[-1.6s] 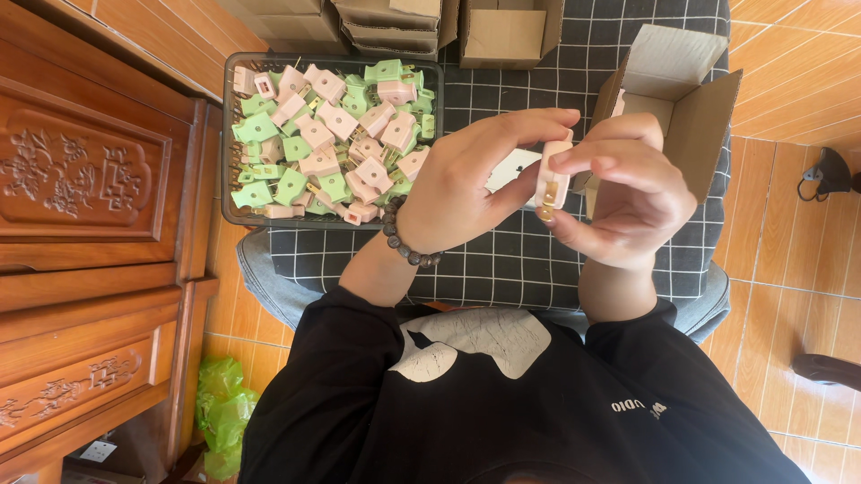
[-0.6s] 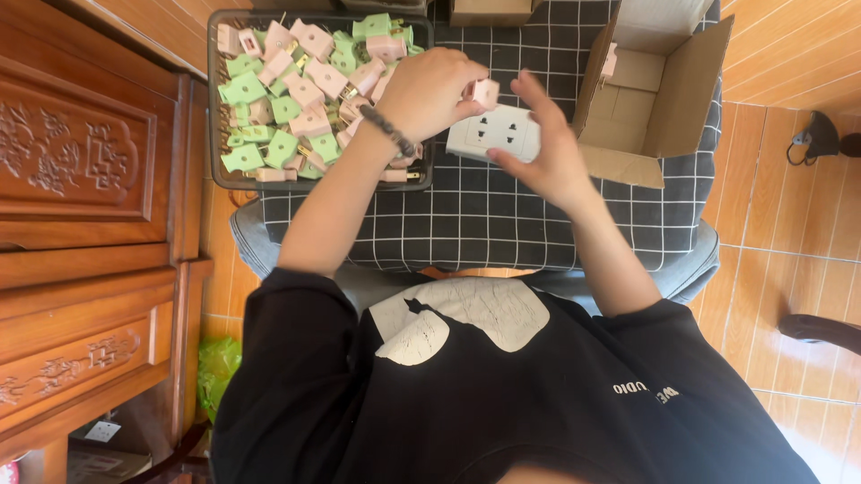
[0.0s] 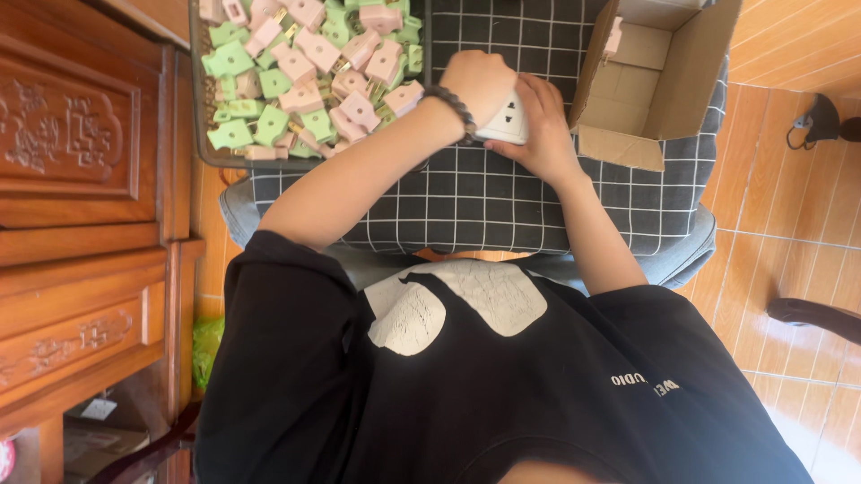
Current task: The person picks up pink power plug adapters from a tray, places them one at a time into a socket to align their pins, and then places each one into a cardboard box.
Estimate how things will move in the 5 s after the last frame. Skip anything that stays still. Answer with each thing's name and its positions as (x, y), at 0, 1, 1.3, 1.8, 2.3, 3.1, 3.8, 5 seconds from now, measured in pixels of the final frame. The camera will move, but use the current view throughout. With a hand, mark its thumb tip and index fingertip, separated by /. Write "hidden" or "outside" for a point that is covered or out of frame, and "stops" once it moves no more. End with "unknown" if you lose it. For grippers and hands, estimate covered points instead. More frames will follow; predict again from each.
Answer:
pink plug adapter: hidden hidden (499, 87) hidden hidden (506, 137) (653, 16) (627, 40)
left hand: (512, 94)/(491, 101) (489, 91)/(490, 91) (495, 91)/(504, 85) (513, 98)/(548, 104) (522, 119)/(539, 93) (509, 154)/(543, 86) (516, 189)/(513, 120) (383, 80)/(370, 93)
right hand: (483, 148)/(512, 81) (489, 143)/(516, 84) (491, 143)/(515, 84) (493, 142)/(520, 94) (494, 139)/(529, 74) (507, 166)/(538, 104) (660, 24)/(674, 18) (636, 83)/(638, 76)

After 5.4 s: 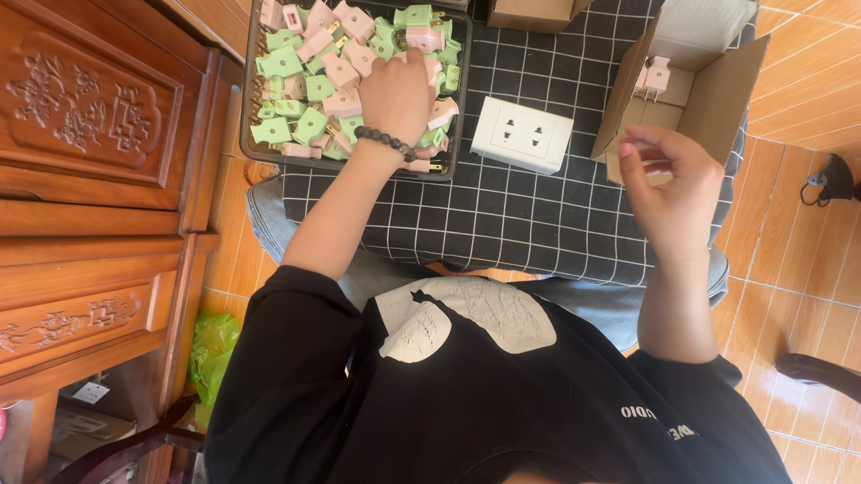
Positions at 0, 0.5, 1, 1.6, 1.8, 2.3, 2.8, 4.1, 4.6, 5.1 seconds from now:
pink plug adapter: (430, 69) (603, 105) (613, 119) (619, 106) (607, 112) (610, 99) (609, 106) (605, 87) (612, 112) (611, 123)
left hand: (431, 88)/(411, 65) (578, 129)/(583, 75) (582, 132)/(601, 73) (597, 132)/(616, 55) (591, 134)/(593, 86) (599, 103)/(613, 45) (598, 134)/(606, 64) (577, 100)/(603, 33) (607, 127)/(618, 69) (618, 132)/(627, 77)
right hand: (629, 143)/(630, 132) (619, 129)/(669, 50) (630, 135)/(639, 100) (628, 150)/(663, 91) (632, 136)/(636, 103) (626, 127)/(650, 83) (633, 132)/(651, 85) (621, 120)/(675, 87) (602, 117)/(623, 77) (604, 120)/(601, 96)

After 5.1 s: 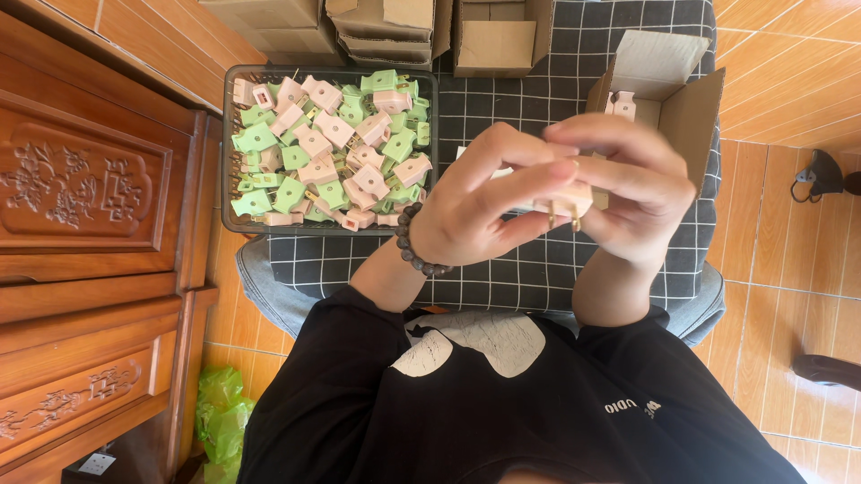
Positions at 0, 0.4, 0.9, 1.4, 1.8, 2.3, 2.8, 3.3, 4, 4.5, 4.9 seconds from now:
pink plug adapter: (565, 196) (593, 191) (587, 183) (582, 177) (587, 174) (586, 186) (561, 182) (574, 183) (582, 169) (563, 202) (510, 116)
left hand: (576, 199)/(567, 168) (558, 209)/(577, 143) (546, 190)/(545, 149) (550, 190)/(560, 170) (559, 207)/(556, 148) (559, 180)/(567, 141) (550, 192)/(557, 156) (565, 203)/(568, 167) (558, 176)/(557, 135) (570, 229)/(580, 164) (523, 132)/(525, 76)
right hand: (559, 191)/(553, 168) (588, 196)/(590, 181) (576, 202)/(613, 144) (569, 194)/(585, 138) (604, 200)/(618, 130) (572, 222)/(615, 173) (571, 205)/(600, 180) (609, 181)/(601, 149) (622, 183)/(594, 130) (586, 202)/(592, 165) (507, 199)/(513, 165)

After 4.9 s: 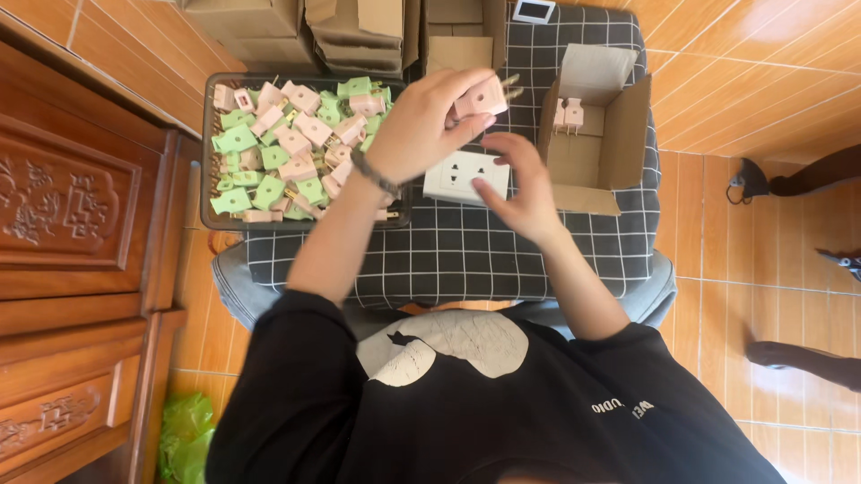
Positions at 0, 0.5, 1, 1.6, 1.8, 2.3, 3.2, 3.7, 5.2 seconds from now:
pink plug adapter: (480, 98) (470, 142) (477, 141) (469, 133) (466, 130) (458, 122) (451, 139) hidden (597, 105)
white power socket: (467, 176) (462, 164) (468, 152) (465, 147) (471, 150) (463, 151) (467, 148) (468, 149) (471, 158)
left hand: (491, 112)/(491, 63) (475, 153)/(465, 138) (482, 149)/(472, 124) (490, 132)/(489, 129) (487, 120)/(486, 124) (458, 127)/(468, 128) (453, 152)/(445, 146) (450, 149)/(452, 114) (503, 259)/(512, 236)
right hand: (482, 174)/(485, 144) (460, 183)/(485, 135) (464, 171)/(492, 118) (462, 172)/(497, 115) (461, 172)/(488, 125) (461, 175)/(489, 124) (458, 170)/(480, 124) (458, 179)/(466, 137) (624, 128)/(610, 136)

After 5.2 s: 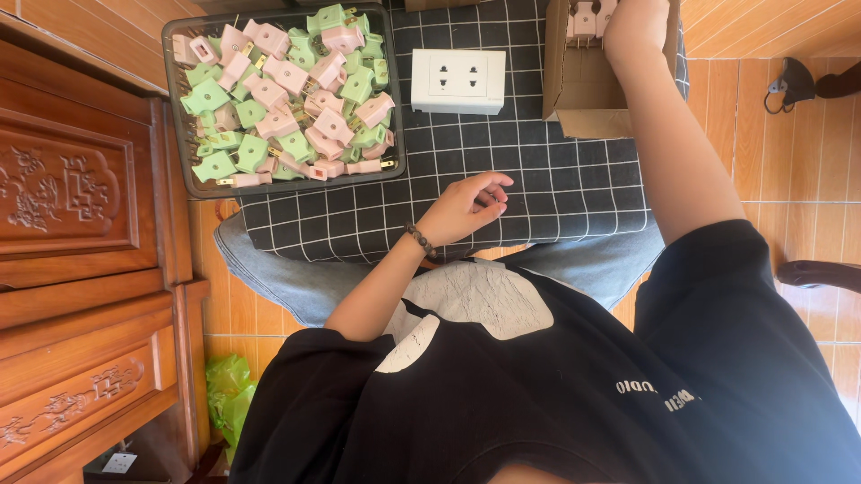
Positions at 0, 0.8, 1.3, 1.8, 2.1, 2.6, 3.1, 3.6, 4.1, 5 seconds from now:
pink plug adapter: (287, 75) (287, 75) (287, 75) (287, 75) (303, 70) (329, 62) (483, 120) (507, 107) (477, 98) (491, 72)
left hand: (502, 209)/(511, 182) (502, 212)/(510, 200) (499, 212)/(507, 201) (443, 189)/(453, 174) (332, 86)/(323, 82) (347, 86)/(322, 64) (505, 157)/(473, 91) (514, 130)/(510, 67) (493, 133)/(473, 62) (502, 116)/(483, 45)
right hand: (638, 41)/(621, 54) (620, 47)/(615, 27) (608, 31)/(611, 27) (593, 37)/(583, 30) (599, 14)/(602, 1) (632, 12)/(618, 3) (530, 133)/(547, 40) (506, 147)/(533, 88) (498, 135)/(513, 70) (519, 106)/(529, 37)

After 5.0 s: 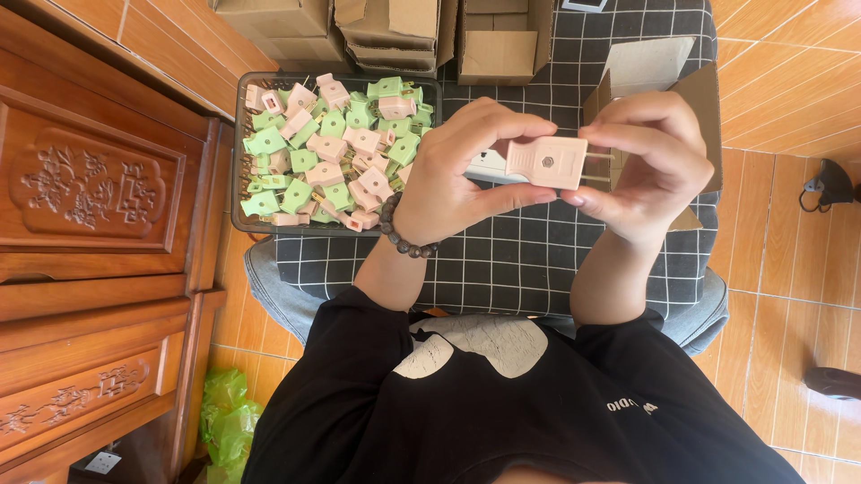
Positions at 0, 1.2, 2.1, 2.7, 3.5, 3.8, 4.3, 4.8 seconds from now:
pink plug adapter: (549, 161) (550, 161) (553, 158) (566, 147) (564, 145) (562, 148) (568, 155) (551, 159)
left hand: (554, 200)/(545, 136) (550, 164)/(562, 133) (556, 197)/(553, 127) (535, 166)/(549, 133) (546, 178)/(537, 118) (533, 161)/(531, 116) (548, 184)/(551, 146) (552, 179)/(519, 120)
right hand: (570, 192)/(586, 129) (581, 182)/(584, 140) (574, 195)/(588, 151) (590, 158)/(605, 131) (605, 163)/(601, 125) (610, 175)/(595, 141) (604, 172)/(608, 126) (578, 155)/(581, 113)

